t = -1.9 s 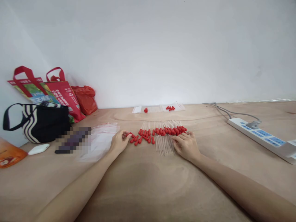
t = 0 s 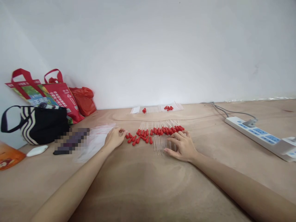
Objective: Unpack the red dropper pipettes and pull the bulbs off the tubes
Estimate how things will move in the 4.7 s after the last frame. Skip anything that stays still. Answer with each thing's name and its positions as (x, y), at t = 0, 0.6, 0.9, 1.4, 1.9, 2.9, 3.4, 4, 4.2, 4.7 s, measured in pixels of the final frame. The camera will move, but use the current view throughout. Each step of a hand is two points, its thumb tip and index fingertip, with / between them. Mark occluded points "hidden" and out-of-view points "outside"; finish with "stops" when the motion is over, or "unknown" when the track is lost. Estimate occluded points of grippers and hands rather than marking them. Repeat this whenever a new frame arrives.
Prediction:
red rubber dropper bulb: hidden (135, 128) (153, 145) (155, 147) (153, 149) (120, 134) hidden hidden hidden hidden
clear glass dropper tube: hidden (142, 120) (163, 145) (163, 147) (163, 149) (170, 143) hidden hidden hidden hidden
red rubber dropper bulb: hidden hidden hidden hidden hidden (140, 133) (140, 133) (139, 133) (139, 133) (155, 144)
clear glass dropper tube: hidden hidden hidden hidden hidden hidden hidden (141, 127) (142, 126) (165, 143)
left hand: (126, 132)/(125, 133) (135, 129)/(133, 131) (151, 145)/(149, 145) (156, 148)/(156, 147) (154, 149)/(152, 152) (122, 134)/(122, 135) (132, 133)/(131, 136) (142, 131)/(137, 138) (143, 130)/(137, 136) (156, 144)/(153, 147)
right hand: (165, 150)/(167, 141) (167, 147)/(167, 137) (165, 148)/(163, 138) (165, 147)/(165, 148) (165, 150)/(165, 151) (169, 142)/(168, 142) (163, 153)/(164, 140) (176, 135)/(172, 135) (177, 135)/(172, 135) (168, 149)/(165, 137)

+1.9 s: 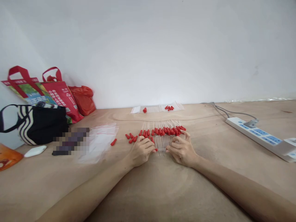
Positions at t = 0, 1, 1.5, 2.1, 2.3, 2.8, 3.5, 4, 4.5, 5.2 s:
red rubber dropper bulb: (155, 150) (121, 134) hidden hidden hidden hidden hidden hidden hidden hidden
clear glass dropper tube: (165, 150) (172, 144) hidden hidden hidden hidden hidden hidden hidden hidden
red rubber dropper bulb: hidden (141, 133) (141, 133) (140, 133) (140, 133) (157, 144) (161, 147) (160, 148) (139, 134) (125, 134)
clear glass dropper tube: hidden hidden hidden (143, 127) (143, 126) (167, 144) (168, 147) (167, 148) (172, 138) (171, 144)
left hand: (156, 150)/(154, 153) (123, 134)/(123, 135) (133, 133)/(132, 136) (144, 131)/(138, 138) (144, 130)/(138, 137) (158, 145)/(154, 147) (160, 147)/(162, 147) (158, 147)/(161, 149) (137, 136)/(140, 131) (131, 134)/(128, 136)
right hand: (167, 150)/(167, 151) (171, 142)/(170, 142) (166, 153)/(166, 141) (178, 136)/(173, 135) (179, 136)/(174, 135) (170, 150)/(167, 137) (169, 147)/(168, 147) (170, 148)/(169, 149) (176, 141)/(173, 140) (168, 145)/(169, 143)

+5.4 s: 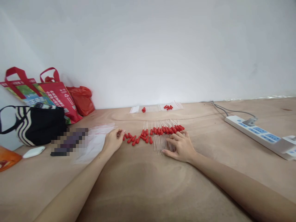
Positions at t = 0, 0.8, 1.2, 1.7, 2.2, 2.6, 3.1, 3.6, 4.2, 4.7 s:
red rubber dropper bulb: (143, 132) (142, 132) (154, 143) (157, 146) (158, 146) (157, 147) (156, 147) (122, 134) hidden hidden
clear glass dropper tube: hidden (144, 125) (162, 136) (166, 145) (166, 146) (166, 146) (165, 147) (172, 135) (171, 144) hidden
left hand: (125, 132)/(124, 134) (142, 129)/(139, 137) (152, 143)/(150, 145) (156, 148)/(155, 147) (159, 147)/(159, 146) (156, 146)/(157, 148) (153, 146)/(156, 148) (123, 135)/(125, 133) (137, 136)/(136, 135) (148, 130)/(146, 131)
right hand: (164, 151)/(166, 143) (175, 136)/(174, 137) (169, 145)/(168, 133) (165, 145)/(164, 144) (166, 146)/(167, 146) (168, 145)/(168, 147) (169, 145)/(170, 147) (177, 138)/(174, 138) (171, 141)/(170, 141) (166, 151)/(169, 142)

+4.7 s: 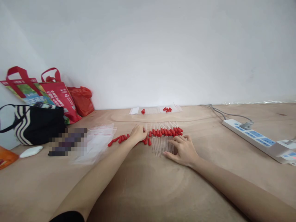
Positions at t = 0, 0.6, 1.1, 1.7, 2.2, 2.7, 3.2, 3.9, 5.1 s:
red rubber dropper bulb: (146, 133) (146, 132) (150, 146) (157, 149) (157, 150) (138, 140) (124, 137) hidden hidden
clear glass dropper tube: hidden (148, 126) (161, 144) (165, 148) (165, 150) (172, 142) (175, 143) hidden hidden
red rubber dropper bulb: (143, 135) (143, 135) (143, 135) (143, 135) (143, 135) (143, 135) (143, 135) (143, 135) (156, 149)
clear glass dropper tube: hidden hidden (144, 128) (144, 128) (144, 128) (144, 128) (144, 128) (144, 128) (164, 149)
left hand: (147, 131)/(145, 132) (147, 129)/(145, 131) (152, 146)/(151, 147) (157, 149)/(156, 149) (155, 149)/(155, 150) (138, 141)/(140, 140) (128, 138)/(127, 136) (145, 133)/(140, 138) (157, 150)/(155, 151)
right hand: (165, 153)/(168, 143) (172, 156)/(167, 143) (167, 150)/(165, 137) (165, 148)/(164, 149) (167, 149)/(166, 151) (176, 143)/(173, 144) (177, 141)/(174, 142) (168, 154)/(169, 142) (164, 151)/(162, 148)

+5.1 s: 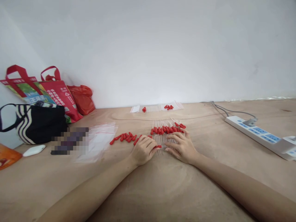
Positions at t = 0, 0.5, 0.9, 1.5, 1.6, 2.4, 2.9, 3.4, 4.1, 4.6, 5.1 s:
red rubber dropper bulb: (158, 146) (160, 146) (160, 149) (133, 131) (125, 129) hidden hidden hidden hidden hidden hidden
clear glass dropper tube: (166, 146) (167, 146) (168, 149) (172, 140) (172, 136) hidden hidden hidden hidden hidden hidden
red rubber dropper bulb: (152, 131) (152, 131) (152, 131) (152, 131) (152, 131) (152, 131) (152, 131) (144, 129) (157, 145) (157, 149) (156, 148)
clear glass dropper tube: hidden hidden hidden hidden hidden hidden (153, 124) (151, 126) (165, 145) (165, 149) (165, 148)
left hand: (159, 148)/(157, 148) (160, 148)/(162, 146) (159, 148)/(159, 149) (132, 132)/(135, 131) (127, 131)/(128, 129) (147, 132)/(145, 131) (154, 129)/(149, 133) (146, 130)/(144, 131) (158, 147)/(159, 143) (156, 148)/(157, 149) (154, 147)/(156, 150)
right hand: (166, 148)/(164, 145) (167, 147)/(167, 148) (169, 148)/(168, 149) (175, 140)/(171, 138) (175, 139)/(170, 136) (165, 149)/(165, 141) (164, 149)/(165, 138) (171, 141)/(171, 129) (166, 146)/(165, 145) (167, 148)/(167, 149) (168, 148)/(168, 149)

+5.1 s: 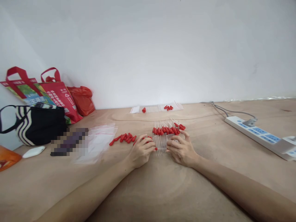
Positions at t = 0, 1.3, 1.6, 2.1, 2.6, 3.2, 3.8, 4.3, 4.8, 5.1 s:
red rubber dropper bulb: (155, 131) (155, 131) (155, 130) (153, 142) (156, 145) (155, 149) (131, 137) hidden hidden hidden
clear glass dropper tube: hidden hidden (156, 124) (163, 139) (165, 144) (163, 149) (171, 137) hidden hidden hidden
left hand: (153, 148)/(155, 151) (157, 130)/(151, 133) (157, 129)/(152, 135) (153, 142)/(150, 143) (159, 150)/(159, 142) (152, 146)/(153, 149) (136, 136)/(135, 136) (142, 139)/(139, 137) (150, 142)/(151, 143) (142, 144)/(144, 143)
right hand: (168, 149)/(168, 150) (166, 148)/(166, 138) (165, 150)/(166, 136) (169, 144)/(168, 132) (167, 145)/(164, 144) (170, 148)/(168, 149) (174, 140)/(169, 138) (165, 151)/(166, 141) (172, 153)/(170, 142) (179, 165)/(170, 145)

